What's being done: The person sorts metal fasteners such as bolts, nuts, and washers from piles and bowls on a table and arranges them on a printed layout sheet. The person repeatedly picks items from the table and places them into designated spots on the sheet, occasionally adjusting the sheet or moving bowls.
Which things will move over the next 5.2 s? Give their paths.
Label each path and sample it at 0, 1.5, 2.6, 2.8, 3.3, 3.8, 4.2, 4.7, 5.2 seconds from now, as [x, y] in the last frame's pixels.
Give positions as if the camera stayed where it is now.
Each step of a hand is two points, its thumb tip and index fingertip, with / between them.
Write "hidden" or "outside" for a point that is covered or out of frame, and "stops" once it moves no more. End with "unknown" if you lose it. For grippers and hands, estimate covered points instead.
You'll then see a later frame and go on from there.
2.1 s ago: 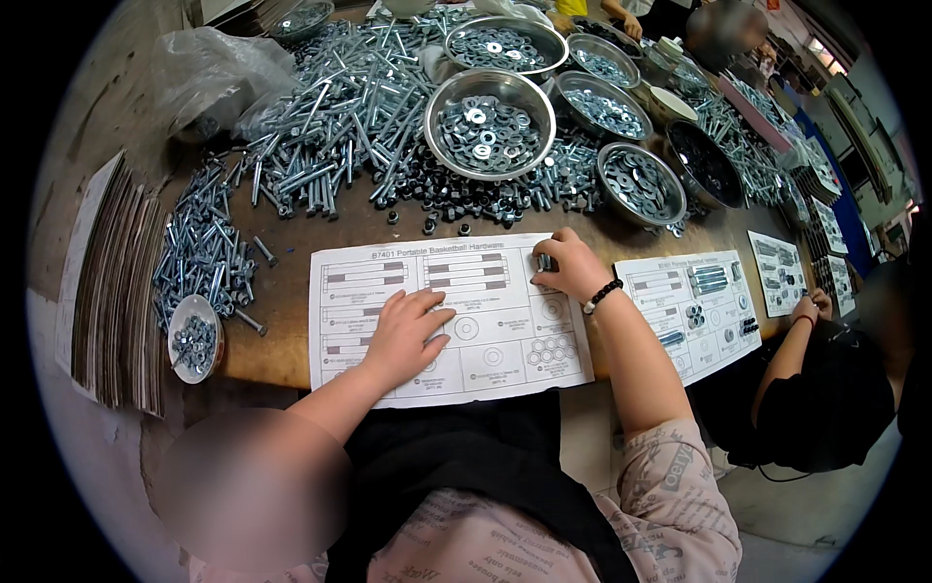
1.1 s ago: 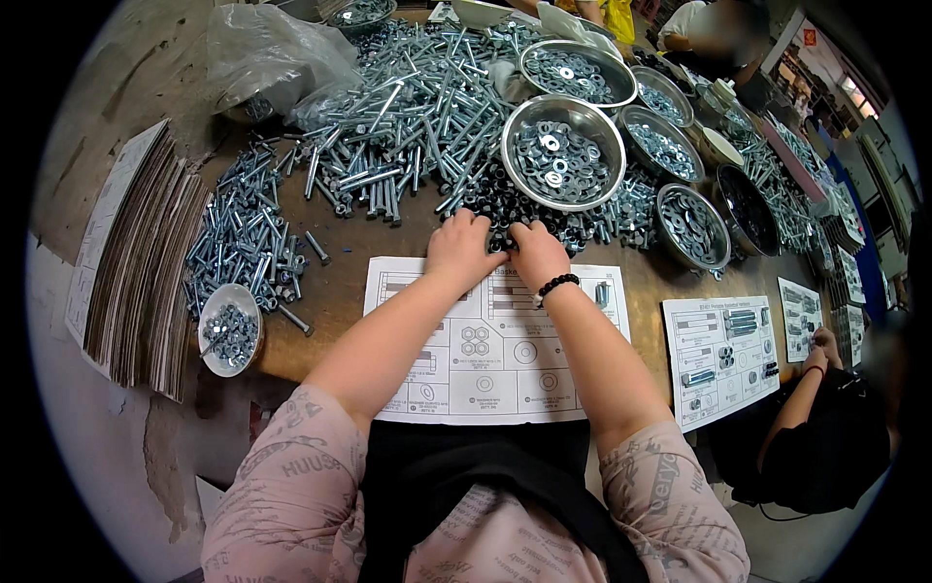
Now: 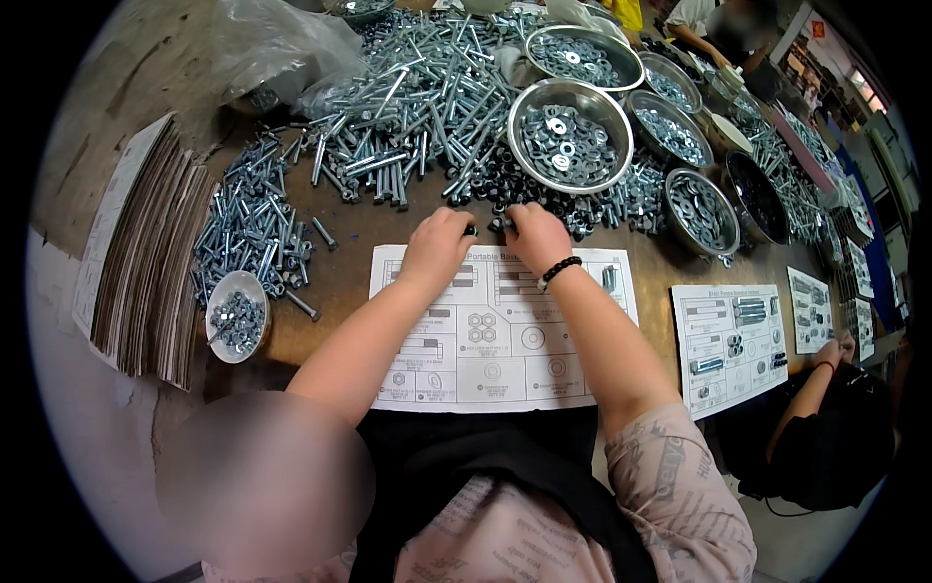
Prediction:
pair of black lock nuts: [469, 229] [537, 340] [598, 370] stops
pair of black lock nuts: [505, 224] [594, 336] [623, 368] stops
pair of black lock nuts: hidden hidden hidden hidden [485, 227] [498, 214] [534, 255] [605, 346] [603, 357]
black lock nuts: hidden hidden hidden hidden hidden [547, 214] [614, 262] [621, 348] [622, 357]
left hand: [470, 240]/[469, 224] [530, 350]/[536, 335] [556, 332]/[574, 321] [504, 254]/[508, 238] [480, 231]/[477, 216] [497, 224]/[496, 212] [532, 265]/[531, 250] [589, 347]/[600, 341] [582, 347]/[601, 341]
right hand: [510, 229]/[514, 220] [590, 345]/[593, 333] [623, 344]/[623, 327] [594, 289]/[593, 279] [547, 225]/[547, 224] [551, 230]/[549, 225] [604, 270]/[600, 252] [625, 351]/[619, 340] [630, 345]/[622, 337]

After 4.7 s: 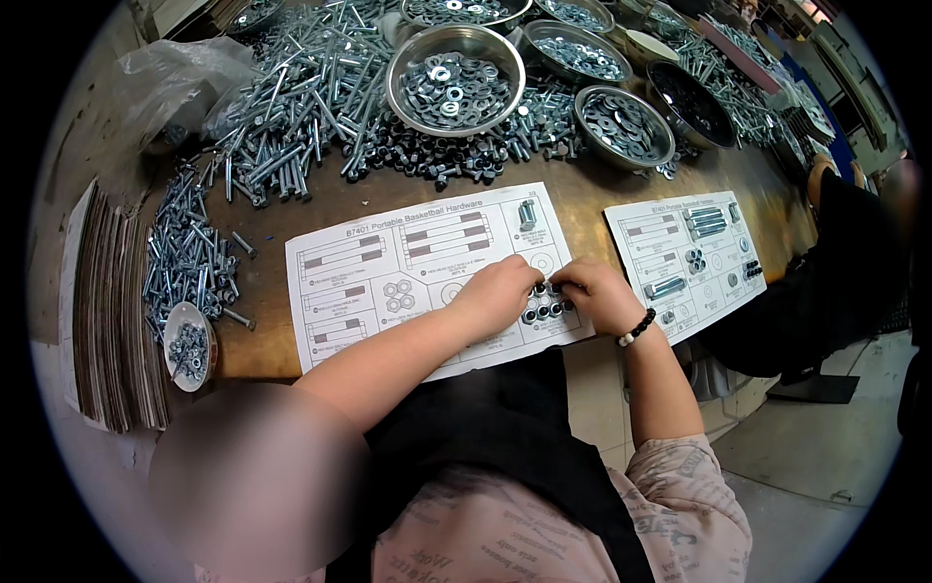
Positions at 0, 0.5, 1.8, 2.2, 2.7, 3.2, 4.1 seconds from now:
large flat washer: hidden hidden [615, 126] [568, 192] [544, 259] [546, 258] hidden
left hand: [525, 292]/[536, 284] [515, 295]/[536, 284] [289, 314]/[288, 298] [286, 312]/[287, 298] [287, 307]/[288, 292] [291, 306]/[290, 290] [294, 180]/[290, 162]
right hand: [566, 289]/[557, 279] [570, 281]/[559, 275] [612, 129]/[614, 115] [577, 213]/[566, 194] [553, 273]/[547, 252] [553, 274]/[550, 250] [410, 269]/[416, 249]

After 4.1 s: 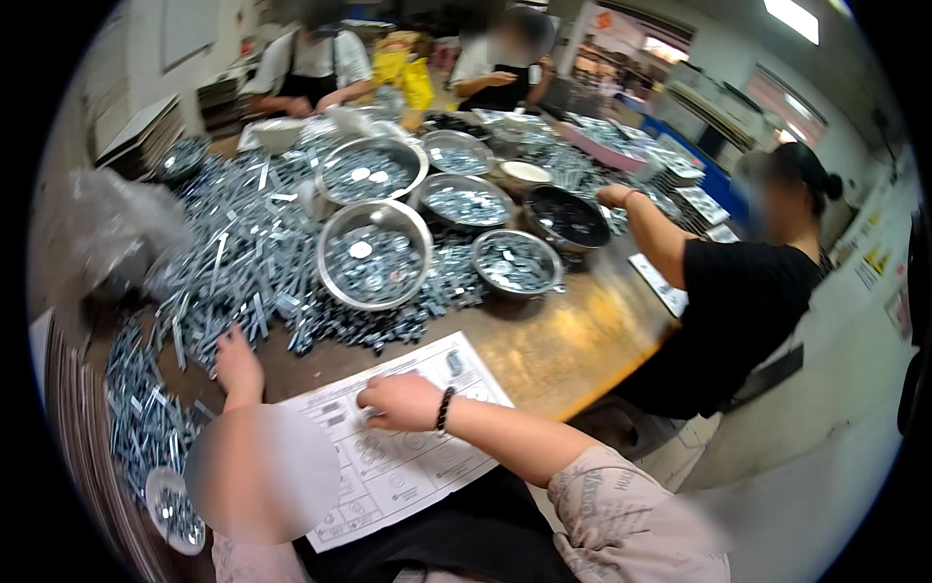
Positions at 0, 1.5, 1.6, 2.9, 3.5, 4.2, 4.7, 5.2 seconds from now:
bunch of long bolts: hidden [356, 375] [354, 377] [396, 392] [391, 396] [401, 390] [394, 395] [394, 395]
left hand: [238, 349]/[232, 331] [347, 396]/[347, 392] [344, 396]/[344, 390] [375, 427]/[378, 402] [378, 427]/[365, 383] [400, 413]/[382, 381] [258, 430]/[227, 410] [250, 439]/[215, 422]
right hand: [371, 425]/[370, 408] [361, 383]/[350, 383] [365, 381]/[354, 382] [410, 367]/[411, 361] [421, 392]/[413, 385] [444, 335]/[414, 338] [440, 337]/[423, 330] [400, 354]/[384, 351]

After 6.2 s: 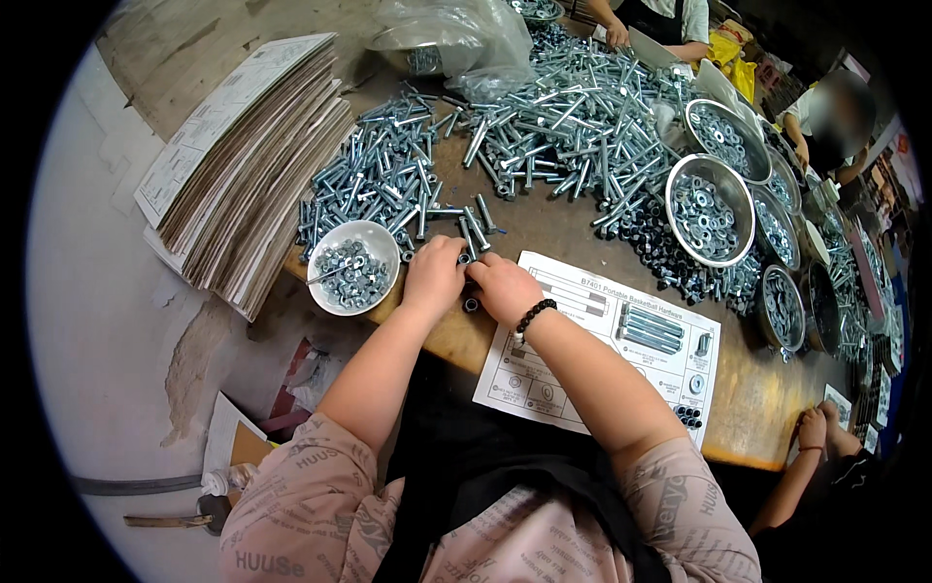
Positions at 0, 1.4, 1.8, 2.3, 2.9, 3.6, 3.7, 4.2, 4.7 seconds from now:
pair of silver hex nuts: [462, 258] [587, 350] [583, 340] [587, 354] [596, 353] stops
pair of silver hex nuts: [475, 280] [605, 358] [610, 362] [598, 360] [603, 357] stops
bunch of medium hex bolts: hidden hidden hidden hidden hidden hidden [476, 232] [476, 221] [470, 200]
left hand: [460, 264]/[462, 246] [574, 354]/[579, 342] [570, 345]/[571, 328] [572, 367]/[593, 338] [582, 366]/[601, 337] [461, 223]/[491, 212] [459, 228]/[486, 215] [462, 225]/[468, 227] [468, 204]/[470, 195]
right hand: [479, 287]/[475, 278] [608, 369]/[606, 354] [610, 376]/[613, 352] [594, 378]/[599, 350] [600, 373]/[610, 350] [628, 366]/[637, 343] [630, 367]/[638, 345] [629, 368]/[636, 348] [612, 367]/[618, 349]

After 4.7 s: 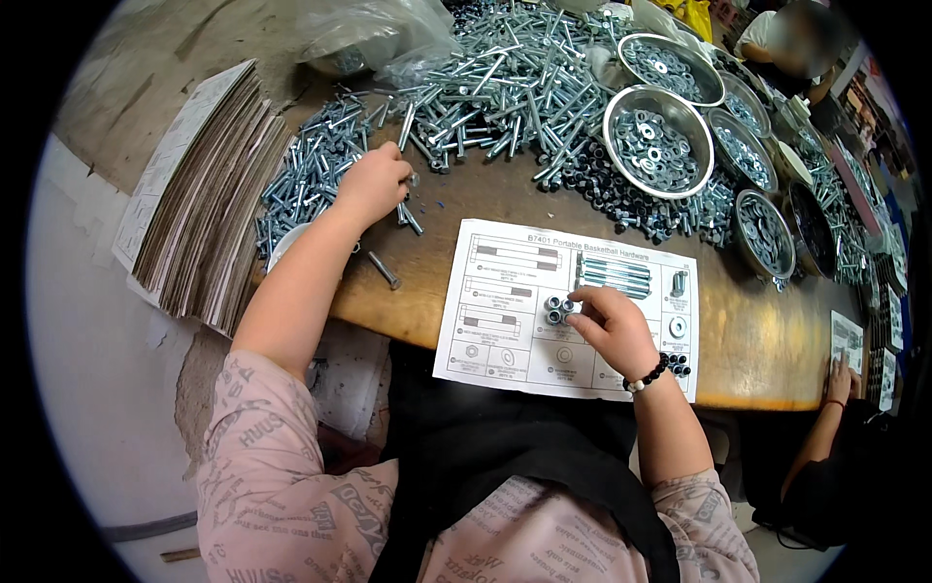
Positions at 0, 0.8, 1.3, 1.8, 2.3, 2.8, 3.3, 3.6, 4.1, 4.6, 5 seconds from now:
bunch of medium hex bolts: [403, 182] [501, 319] [495, 310] [493, 321] stops
small silver nut: hidden hidden hidden hidden hidden [324, 256] [470, 349] stops
left hand: [404, 187]/[404, 178] [497, 324]/[500, 306] [485, 303]/[485, 291] [474, 331]/[481, 308] [360, 266]/[358, 256] [333, 258]/[328, 249] [472, 359]/[475, 342] [469, 344]/[470, 313] [472, 331]/[478, 308] [447, 302]/[447, 285] [446, 305]/[451, 291]
right hand: [571, 322]/[575, 302] [540, 333]/[543, 316] [519, 334]/[522, 325] [523, 334]/[526, 321] [549, 333]/[549, 312] [566, 331]/[569, 311] [614, 326]/[618, 310] [659, 318]/[662, 305] [651, 324]/[655, 311] [669, 236]/[671, 228] [654, 170]/[638, 164]

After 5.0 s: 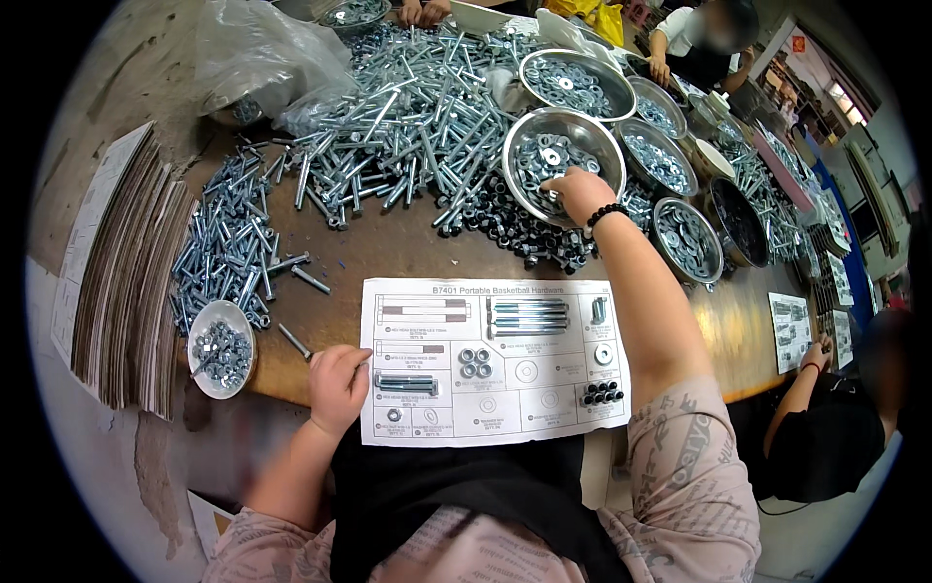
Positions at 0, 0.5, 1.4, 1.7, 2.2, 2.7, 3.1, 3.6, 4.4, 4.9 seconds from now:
small stack of flat washers: hidden [558, 190] [564, 190] [564, 181] [556, 185] [538, 300] [511, 369] [514, 401] [530, 395] [546, 395]
left hand: [363, 369]/[365, 354] [364, 368]/[369, 356] [365, 367]/[369, 356] [365, 366]/[370, 356] [365, 365]/[369, 356] [359, 358]/[362, 348] [486, 398]/[498, 360] [511, 417]/[530, 391] [520, 407]/[532, 390] [535, 404]/[552, 383]
right hand: [564, 195]/[547, 190] [562, 204]/[555, 190] [563, 197]/[562, 181] [558, 188]/[558, 174] [550, 190]/[554, 175] [554, 272]/[538, 285] [544, 335]/[493, 333] [547, 360]/[490, 352] [661, 363]/[636, 349] [661, 372]/[644, 358]

